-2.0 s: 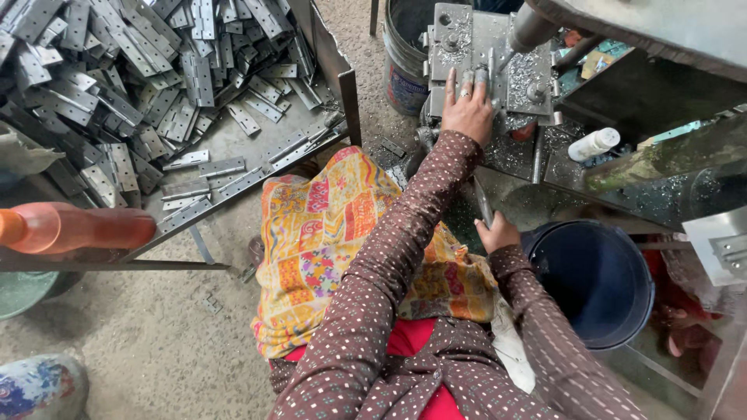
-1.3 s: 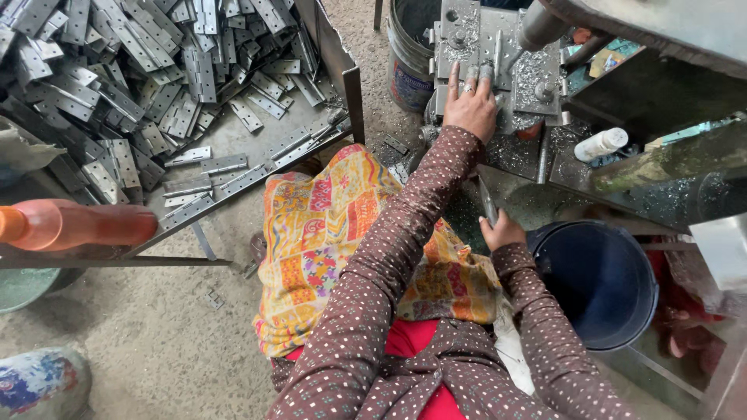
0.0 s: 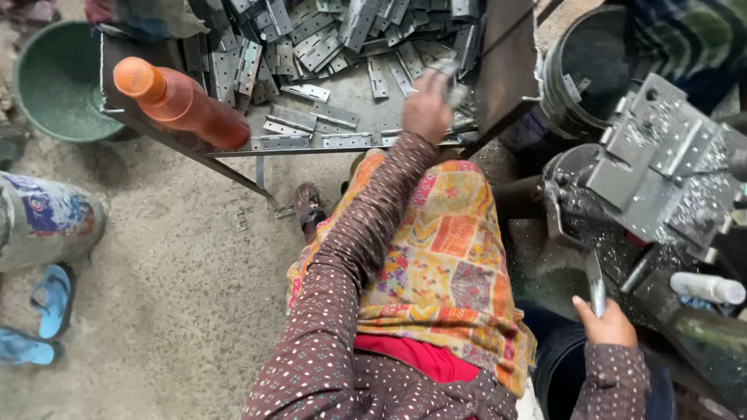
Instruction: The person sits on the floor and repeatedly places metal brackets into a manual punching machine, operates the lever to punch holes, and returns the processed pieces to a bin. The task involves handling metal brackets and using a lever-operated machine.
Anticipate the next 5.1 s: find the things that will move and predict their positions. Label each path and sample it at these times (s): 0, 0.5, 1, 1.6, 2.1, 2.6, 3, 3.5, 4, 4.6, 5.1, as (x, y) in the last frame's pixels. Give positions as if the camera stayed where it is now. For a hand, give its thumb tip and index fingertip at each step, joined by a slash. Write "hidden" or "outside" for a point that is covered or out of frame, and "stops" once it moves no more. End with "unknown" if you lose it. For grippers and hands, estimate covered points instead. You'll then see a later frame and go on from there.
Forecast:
metal machine lever handle: (595, 280) (605, 283) (602, 283) (592, 277) (582, 273) (561, 274) (562, 276) (573, 274) (561, 271) (563, 271) (583, 275)
steel hinge bracket: (685, 146) (685, 146) (685, 146) (685, 146) (685, 146) (708, 132) (706, 118) (707, 110) hidden hidden hidden
steel hinge bracket: hidden hidden (382, 23) (647, 184) (662, 189) (670, 180) (671, 168) (675, 154) (677, 153) (690, 136) (647, 214)
left hand: (463, 91)/(452, 66) (370, 24)/(364, 5) (372, 39)/(360, 12) (635, 193)/(641, 164) (637, 213)/(640, 195) (638, 207)/(640, 192) (646, 191)/(654, 172) (640, 189)/(638, 186) (642, 187)/(640, 184) (651, 172)/(646, 168) (617, 231)/(634, 214)
right hand: (576, 298)/(593, 307) (585, 300)/(598, 312) (581, 298)/(601, 306) (575, 290)/(596, 297) (567, 290)/(587, 302) (546, 286)/(558, 292) (550, 286)/(564, 294) (551, 296)/(571, 304) (545, 284)/(561, 288) (544, 284)/(558, 291) (567, 286)/(586, 295)

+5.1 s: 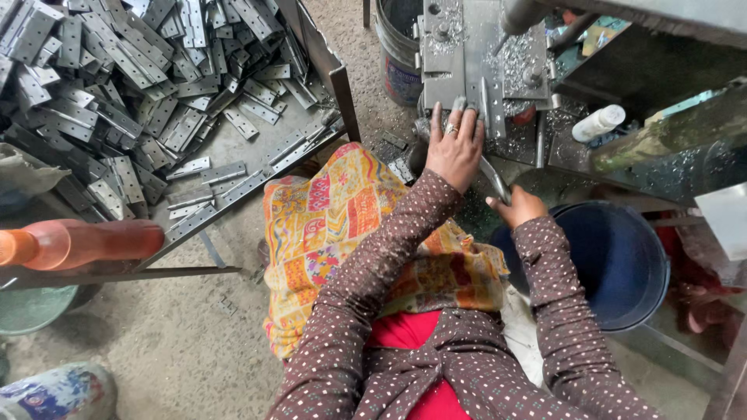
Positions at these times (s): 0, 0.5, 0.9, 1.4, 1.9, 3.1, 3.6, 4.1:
steel hinge bracket: (484, 107) (471, 74) (472, 83) (485, 74) (482, 67) (483, 50) (485, 14) (482, 26)
left hand: (473, 135)/(477, 113) (494, 92)/(492, 82) (476, 119)/(455, 107) (479, 111)/(477, 93) (484, 101)/(486, 92) (481, 94)/(483, 88) (483, 83)/(478, 90) (292, 99)/(264, 83)
right hand: (488, 200)/(511, 197) (490, 200)/(509, 195) (488, 201)/(509, 201) (482, 208)/(498, 210) (489, 210)/(511, 207) (485, 208)/(506, 206) (483, 202)/(498, 199) (498, 198)/(521, 198)

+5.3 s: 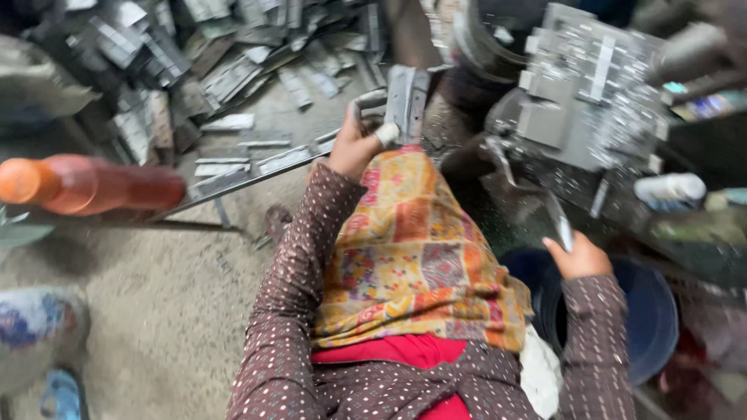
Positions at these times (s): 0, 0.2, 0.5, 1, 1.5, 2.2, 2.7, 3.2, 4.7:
metal machine lever handle: (559, 220) (550, 225) (545, 225) (544, 225) (529, 226) (524, 229) (524, 232) (529, 229) (542, 226)
steel hinge bracket: (601, 66) (601, 66) (601, 66) (601, 66) (607, 56) (598, 48) hidden hidden hidden
steel hinge bracket: (406, 105) (498, 142) (554, 141) (558, 117) (569, 108) (566, 97) (571, 89) (576, 70) (551, 102)
left hand: (390, 131)/(376, 99) (490, 171)/(487, 127) (543, 187)/(542, 145) (557, 161)/(557, 149) (567, 156)/(564, 140) (563, 139)/(558, 130) (564, 129)/(560, 123) (570, 121)/(559, 122) (567, 137)/(556, 98)
right hand: (547, 241)/(567, 239) (540, 243)/(560, 246) (537, 246)/(560, 249) (532, 246)/(554, 253) (519, 242)/(533, 244) (514, 245)/(527, 245) (515, 247)/(530, 246) (520, 245)/(536, 250) (529, 247)/(548, 252)

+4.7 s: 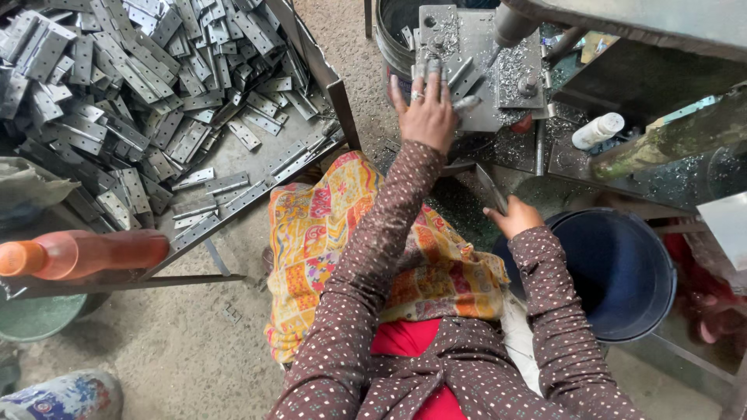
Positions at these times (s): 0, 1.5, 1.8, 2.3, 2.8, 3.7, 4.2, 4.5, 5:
metal machine lever handle: (493, 190) (488, 193) (494, 189) (487, 195) (486, 201) (515, 186) (511, 185) (506, 184) (494, 185)
steel hinge bracket: (461, 77) (480, 62) (475, 61) (475, 55) (481, 39) (474, 40) stops
steel hinge bracket: hidden hidden hidden hidden hidden hidden hidden (247, 90) (464, 118)
left hand: (465, 101)/(442, 70) (473, 110)/(471, 99) (469, 107)/(472, 104) (474, 101)/(477, 98) (477, 98)/(479, 99) (254, 80)/(229, 63) (260, 86)/(253, 65) (250, 109)/(246, 84) (474, 146)/(483, 123)
right hand: (485, 213)/(507, 213) (479, 214)/(494, 215) (488, 215)/(509, 210) (481, 216)/(499, 213) (478, 217)/(493, 218) (505, 209)/(528, 210) (499, 206)/(518, 207) (497, 202)/(517, 200) (488, 205)/(510, 204)

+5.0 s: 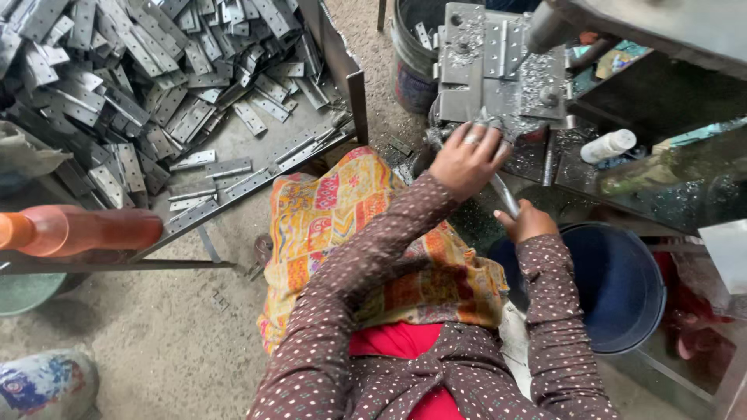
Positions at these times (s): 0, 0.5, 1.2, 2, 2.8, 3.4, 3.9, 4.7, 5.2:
metal machine lever handle: (504, 195) (500, 195) (499, 197) (496, 199) (500, 199) (493, 205) (493, 201) (504, 198) (504, 194)
steel hinge bracket: (503, 48) (503, 48) (503, 25) hidden hidden hidden hidden hidden hidden
steel hinge bracket: (488, 126) (496, 93) (499, 78) (497, 58) (497, 64) (499, 65) (505, 42) (521, 129) (483, 91)
left hand: (496, 155)/(507, 132) (493, 128)/(489, 109) (490, 114)/(489, 104) (487, 98)/(486, 91) (492, 107)/(489, 98) (494, 107)/(490, 95) (498, 97)/(492, 100) (520, 137)/(512, 121) (480, 115)/(468, 83)
right hand: (497, 214)/(518, 215) (495, 217)/(519, 218) (494, 223)/(515, 219) (490, 222)/(508, 219) (492, 221)/(516, 222) (486, 226)/(503, 225) (485, 219)/(499, 220) (496, 214)/(514, 214) (496, 217)/(516, 218)

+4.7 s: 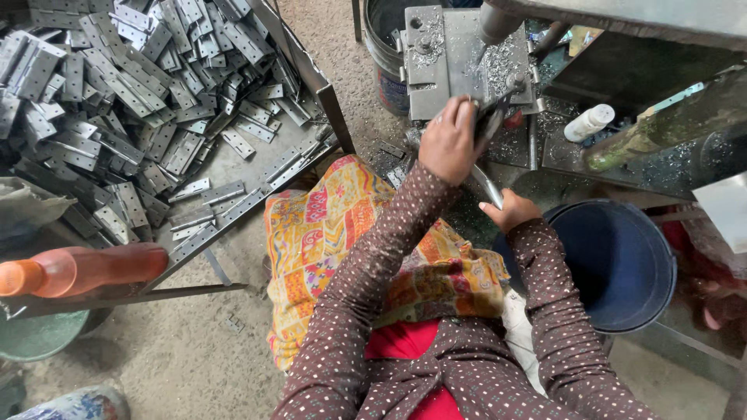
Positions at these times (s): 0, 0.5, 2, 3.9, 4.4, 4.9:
metal machine lever handle: (488, 187) (487, 183) (478, 197) (503, 178) (526, 189) (520, 176)
steel hinge bracket: (493, 117) (452, 84) (465, 73) (474, 42) stops
left hand: (483, 125)/(474, 111) (446, 108)/(430, 79) (462, 112)/(465, 105) (246, 71)/(211, 59) unknown
right hand: (481, 203)/(501, 201) (482, 207)/(503, 205) (475, 217)/(492, 210) (497, 202)/(519, 199) (510, 206)/(528, 206) (507, 197)/(530, 200)

